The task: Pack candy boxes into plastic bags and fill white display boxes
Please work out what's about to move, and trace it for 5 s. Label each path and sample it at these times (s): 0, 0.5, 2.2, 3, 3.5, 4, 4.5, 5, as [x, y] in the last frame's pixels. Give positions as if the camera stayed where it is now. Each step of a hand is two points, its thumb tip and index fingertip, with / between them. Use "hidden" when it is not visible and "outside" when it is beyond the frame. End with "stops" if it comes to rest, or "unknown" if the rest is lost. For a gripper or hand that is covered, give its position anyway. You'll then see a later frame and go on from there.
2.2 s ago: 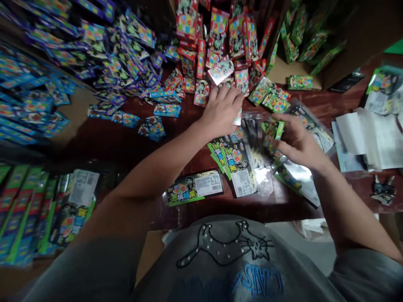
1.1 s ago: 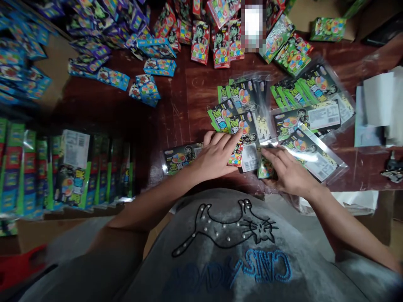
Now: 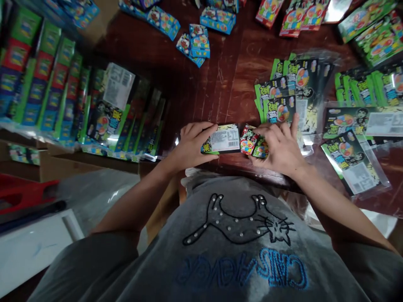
clear bag with black and green card: [211, 139] [212, 141] [129, 94] [98, 104] stops
red candy box: [249, 141] [241, 141] hidden hidden hidden hidden hidden hidden
green candy box: [260, 147] [251, 142] hidden hidden hidden hidden hidden hidden
clear bag with black and green card: [280, 116] [280, 116] [280, 116] [245, 145] [235, 128] [238, 131] [233, 129] [233, 129]
blue candy box: [200, 41] [200, 41] [200, 41] [200, 41] [200, 41] [195, 43] [190, 45] [290, 88]
left hand: [215, 155]/[219, 127] [215, 156]/[221, 128] [158, 120]/[113, 73] [259, 136]/[252, 142] [236, 128]/[235, 129] [195, 11]/outside outside [225, 1]/outside

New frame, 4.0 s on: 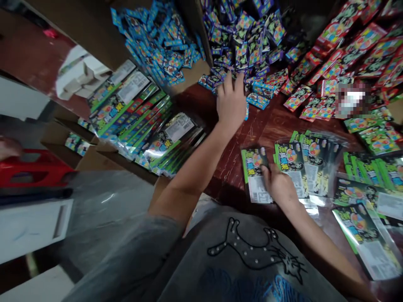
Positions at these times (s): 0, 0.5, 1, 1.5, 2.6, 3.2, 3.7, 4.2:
clear bag with black and green card: [257, 174] [253, 173] [253, 173] [253, 173] [253, 183] [248, 185] [250, 180] [247, 175]
blue candy box: [238, 110] [235, 111] [305, 154] [299, 184] [289, 209] [280, 202] hidden hidden
purple candy box: hidden hidden hidden [283, 175] [284, 203] hidden hidden hidden
green candy box: [380, 140] [380, 140] [380, 140] [380, 140] [380, 140] [380, 140] [380, 140] [372, 137]
left hand: [245, 98]/[244, 77] [230, 74]/[220, 51] [266, 98]/[245, 90] [279, 183]/[293, 149] [253, 196]/[265, 173] [245, 200]/[262, 178] [250, 194]/[259, 168] [310, 123]/[326, 96]
right hand: [264, 168]/[267, 168] [242, 122]/[236, 106] [319, 155]/[318, 154] [300, 203]/[309, 174] [272, 212]/[295, 187] [281, 221]/[285, 185] [272, 212]/[278, 188] [360, 147]/[394, 127]

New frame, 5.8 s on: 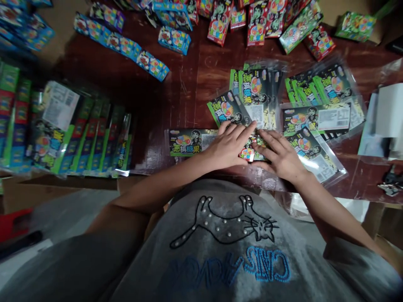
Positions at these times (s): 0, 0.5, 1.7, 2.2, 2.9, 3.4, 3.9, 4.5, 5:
clear bag with black and green card: [195, 143] [200, 149] [179, 167] [187, 173] [186, 168] [183, 166] [184, 164] [188, 162] [52, 114]
red candy box: [247, 151] [244, 138] [211, 164] [214, 176] hidden hidden hidden hidden hidden
green candy box: [259, 146] [252, 148] [217, 174] [217, 181] [218, 163] [213, 158] [214, 166] hidden hidden
clear bag with black and green card: [229, 112] [229, 112] [229, 112] [229, 112] [229, 112] [229, 112] [229, 112] [229, 112] [226, 130]
left hand: [248, 161]/[257, 123] [206, 164]/[210, 135] [192, 180]/[187, 152] [196, 183]/[195, 155] [199, 181]/[195, 152] [195, 179]/[190, 151] [195, 179]/[191, 149] [199, 176]/[193, 148] [108, 135]/[21, 96]
right hand: [253, 166]/[251, 146] [242, 164]/[246, 135] [210, 184]/[210, 159] [215, 187]/[207, 161] [220, 181]/[218, 163] [220, 175]/[218, 151] [222, 175]/[217, 163] [212, 181]/[214, 162] [236, 138]/[260, 115]

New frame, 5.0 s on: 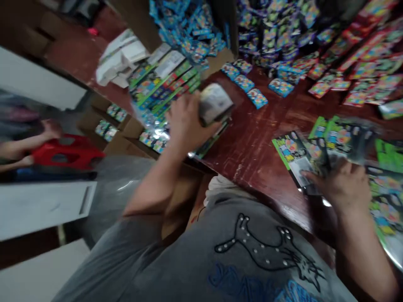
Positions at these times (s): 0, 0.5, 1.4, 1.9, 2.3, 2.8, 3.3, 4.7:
clear bag with black and green card: [295, 159] [308, 150] [283, 146] [275, 155] [277, 164] [277, 146] [282, 135] [282, 135]
blue candy box: [257, 98] [257, 98] [257, 98] [257, 98] [257, 98] [257, 98] [255, 96] [310, 153]
left hand: [218, 130]/[199, 96] [315, 145]/[310, 138] [293, 147]/[290, 149] [286, 154]/[281, 156] [286, 167]/[282, 170] [276, 147]/[277, 145] [262, 109]/[251, 86] [302, 165]/[330, 129]
right hand: [302, 169]/[335, 158] [322, 170]/[334, 166] [303, 145]/[310, 133] [289, 142]/[291, 135] [288, 160]/[291, 160] [290, 143]/[293, 144] [284, 102]/[296, 93] [330, 175]/[345, 138]

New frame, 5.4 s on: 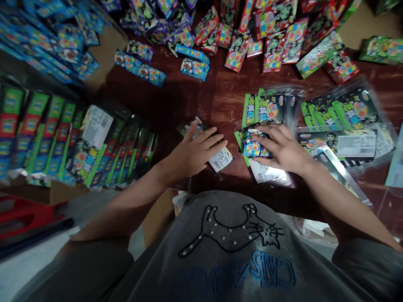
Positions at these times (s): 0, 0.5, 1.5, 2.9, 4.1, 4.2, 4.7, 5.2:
clear bag with black and green card: [205, 145] [209, 166] [210, 156] [200, 160] [192, 170] [191, 170] [183, 174] [176, 179]
blue candy box: [252, 148] [243, 176] hidden hidden hidden hidden hidden hidden
purple candy box: [256, 135] [251, 174] hidden hidden hidden hidden hidden hidden
red candy box: hidden hidden [277, 48] [250, 154] [230, 145] [230, 145] [214, 149] [205, 165]
green candy box: [320, 55] [320, 55] [320, 55] [267, 157] [253, 151] [249, 148] [227, 158] [222, 160]
left hand: [210, 166]/[228, 144] [222, 181]/[223, 149] [221, 175]/[221, 147] [243, 169]/[251, 145] [209, 182]/[203, 155] [208, 182]/[201, 155] [198, 186]/[192, 161] [193, 189]/[181, 166]
right hand: [254, 161]/[250, 136] [238, 184]/[236, 161] [237, 180]/[239, 159] [254, 173]/[263, 133] [254, 143]/[258, 121] [251, 157]/[250, 126] [227, 168]/[206, 137] [211, 174]/[195, 160]

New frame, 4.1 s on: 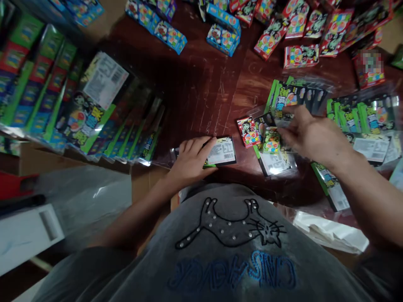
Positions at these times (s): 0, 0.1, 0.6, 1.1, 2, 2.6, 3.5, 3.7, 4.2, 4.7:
clear bag with black and green card: [205, 152] [204, 152] [193, 156] [184, 160] [193, 157] [198, 158] [72, 96] [79, 96] [92, 100] [68, 97]
red candy box: [248, 132] [248, 132] [230, 134] [218, 149] [223, 151] hidden hidden hidden hidden hidden
green candy box: [271, 140] [270, 136] [245, 144] [239, 146] [231, 149] [231, 156] hidden hidden hidden hidden
clear bag with black and green card: [268, 151] [268, 151] [268, 151] [268, 151] [268, 151] [268, 151] [249, 139] [243, 147] [234, 147] [241, 142]
left hand: [219, 168]/[216, 139] [218, 168]/[214, 139] [205, 171]/[203, 143] [199, 174]/[190, 147] [208, 172]/[203, 143] [211, 173]/[208, 142] [118, 121]/[31, 49] [116, 114]/[38, 47] [119, 115]/[53, 54] [234, 136]/[232, 126]
right hand: [276, 132]/[282, 110] [270, 146]/[274, 113] [240, 155]/[227, 118] [224, 159]/[210, 141] [234, 160]/[227, 138] [231, 167]/[226, 144] [241, 144]/[251, 126] [225, 142]/[235, 112] [136, 79]/[147, 32] [238, 142]/[258, 127]

